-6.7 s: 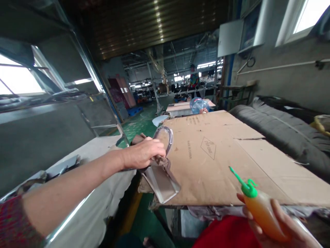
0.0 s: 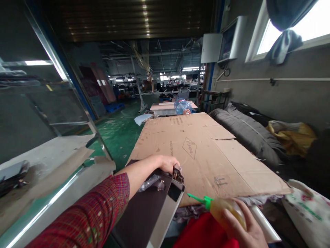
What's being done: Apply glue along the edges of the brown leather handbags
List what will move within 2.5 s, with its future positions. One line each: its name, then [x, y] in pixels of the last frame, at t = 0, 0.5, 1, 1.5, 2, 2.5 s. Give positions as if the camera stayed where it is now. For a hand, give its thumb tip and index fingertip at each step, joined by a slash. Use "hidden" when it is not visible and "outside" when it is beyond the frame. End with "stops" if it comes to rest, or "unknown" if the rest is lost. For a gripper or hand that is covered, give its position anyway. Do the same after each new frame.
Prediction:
brown leather handbag: [150, 205] [147, 219] stops
glue bottle with green nozzle: [226, 212] [211, 204] [209, 204] [207, 209] [205, 230] [208, 224]
right hand: [223, 208]/[223, 202] [208, 204]/[209, 197] [206, 205]/[206, 199] [206, 214]/[205, 206] [203, 228]/[201, 218] [205, 231]/[203, 219]

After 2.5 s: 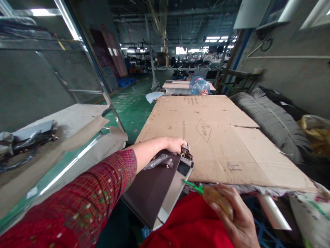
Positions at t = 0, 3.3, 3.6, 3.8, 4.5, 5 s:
brown leather handbag: [157, 185] [173, 162] [167, 160] [171, 159] [171, 161] [170, 162]
glue bottle with green nozzle: [217, 200] hidden [244, 202] [238, 188] [225, 176] [226, 181]
left hand: [178, 155]/[184, 155] [167, 142]/[176, 142] [176, 140]/[178, 139] [176, 139]/[177, 140] [178, 140]/[177, 140] [175, 142]/[176, 142]

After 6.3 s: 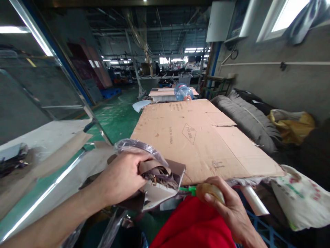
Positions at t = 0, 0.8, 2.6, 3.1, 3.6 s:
brown leather handbag: [151, 183] [148, 187] hidden hidden [141, 193]
glue bottle with green nozzle: [209, 193] [207, 196] [202, 194] [203, 198] [199, 207]
left hand: [154, 172]/[161, 166] [134, 199]/[143, 193] unknown
right hand: [205, 192]/[204, 188] [204, 196]/[203, 189] [199, 192]/[199, 192] [200, 197]/[199, 194] [196, 208]/[196, 204]

